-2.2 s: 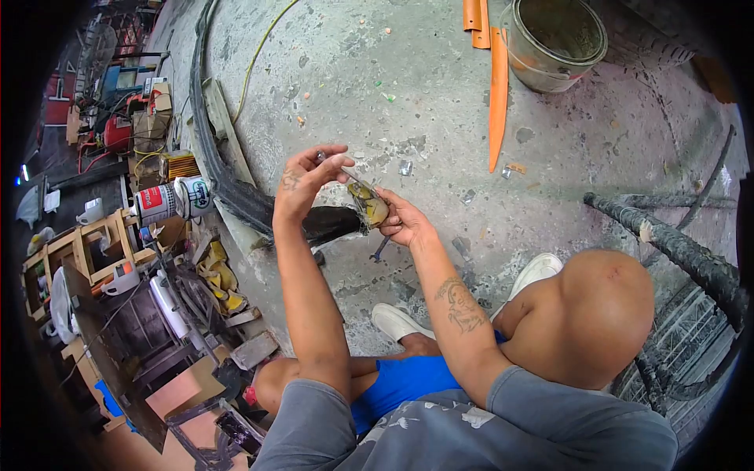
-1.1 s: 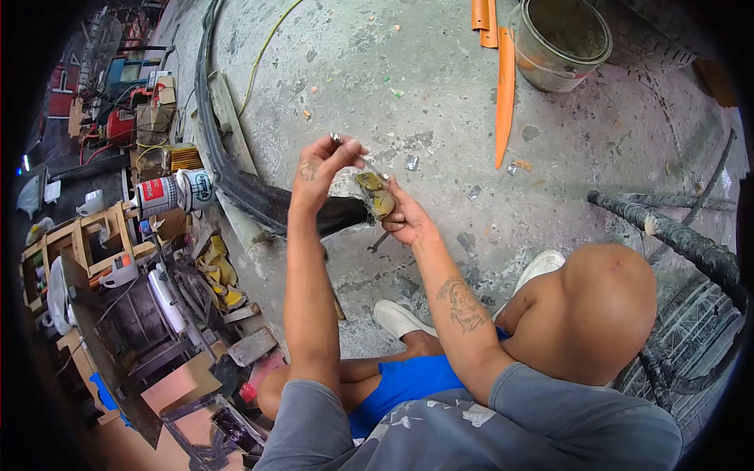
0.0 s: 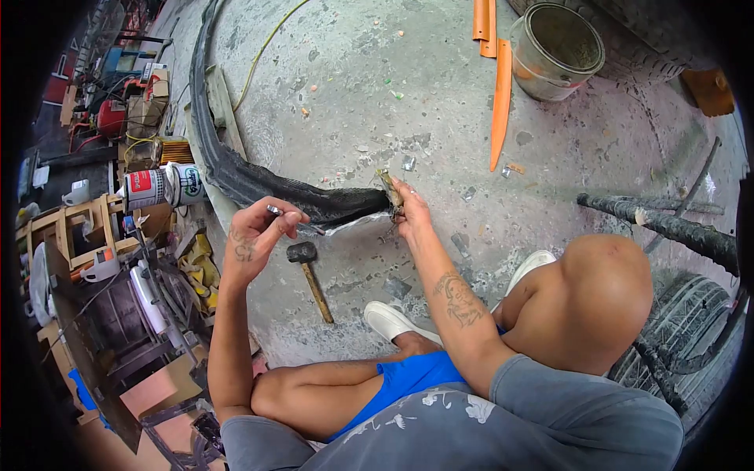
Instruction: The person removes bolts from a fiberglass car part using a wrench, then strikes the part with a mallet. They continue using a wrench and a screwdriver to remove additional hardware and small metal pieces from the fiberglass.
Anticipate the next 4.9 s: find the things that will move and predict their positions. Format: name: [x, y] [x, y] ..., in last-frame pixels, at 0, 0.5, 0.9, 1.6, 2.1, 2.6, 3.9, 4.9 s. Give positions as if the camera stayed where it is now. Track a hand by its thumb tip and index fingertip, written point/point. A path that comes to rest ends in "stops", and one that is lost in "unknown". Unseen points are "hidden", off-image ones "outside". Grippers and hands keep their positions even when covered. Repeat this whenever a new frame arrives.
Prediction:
long black fiberglass car part: [250, 184] [246, 185] [248, 185] [251, 190] [245, 186] [236, 180] [262, 199] [222, 156]
chrome ratchet wrench: [295, 220] [297, 232] [313, 248] [374, 262] stops
rubber mallet with wooden handle: [311, 278] [311, 278] [311, 278] [311, 278] [323, 276] [305, 241] [490, 58] [417, 131]
left hand: [294, 212]/[298, 213] [295, 222]/[297, 225] [315, 237]/[316, 240] [352, 260]/[344, 268] [328, 277]/[324, 277] [271, 291]/[264, 279] [390, 87]/[367, 80] [325, 164]/[305, 158]
right hand: [394, 175]/[396, 181] [400, 174]/[395, 179] [400, 174]/[396, 177] [401, 175]/[393, 174] [400, 181]/[390, 195] [410, 183]/[384, 184] stops

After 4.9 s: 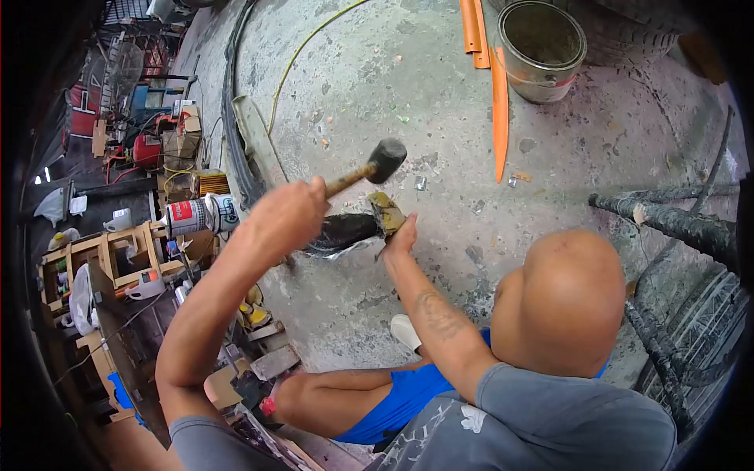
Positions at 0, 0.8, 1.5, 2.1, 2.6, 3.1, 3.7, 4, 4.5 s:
long black fiberglass car part: [250, 191] [262, 199] [257, 198] [284, 214] stops
rubber mallet with wooden handle: [353, 178] [428, 151] [360, 162] [325, 306] [347, 299] [328, 294] [336, 307] stops
small open-end wrench: [383, 250] hidden hidden hidden [404, 229] stops
left hand: [324, 198]/[307, 194] [380, 180]/[363, 171] [329, 211]/[313, 208] [338, 323]/[335, 327] [361, 317]/[356, 317] [342, 297]/[339, 295] [386, 198]/[385, 195] stops
right hand: [419, 204]/[397, 202] [422, 205]/[399, 206] [414, 199]/[397, 212] [409, 194]/[413, 201] [411, 196]/[412, 194] [395, 189]/[404, 192] stops

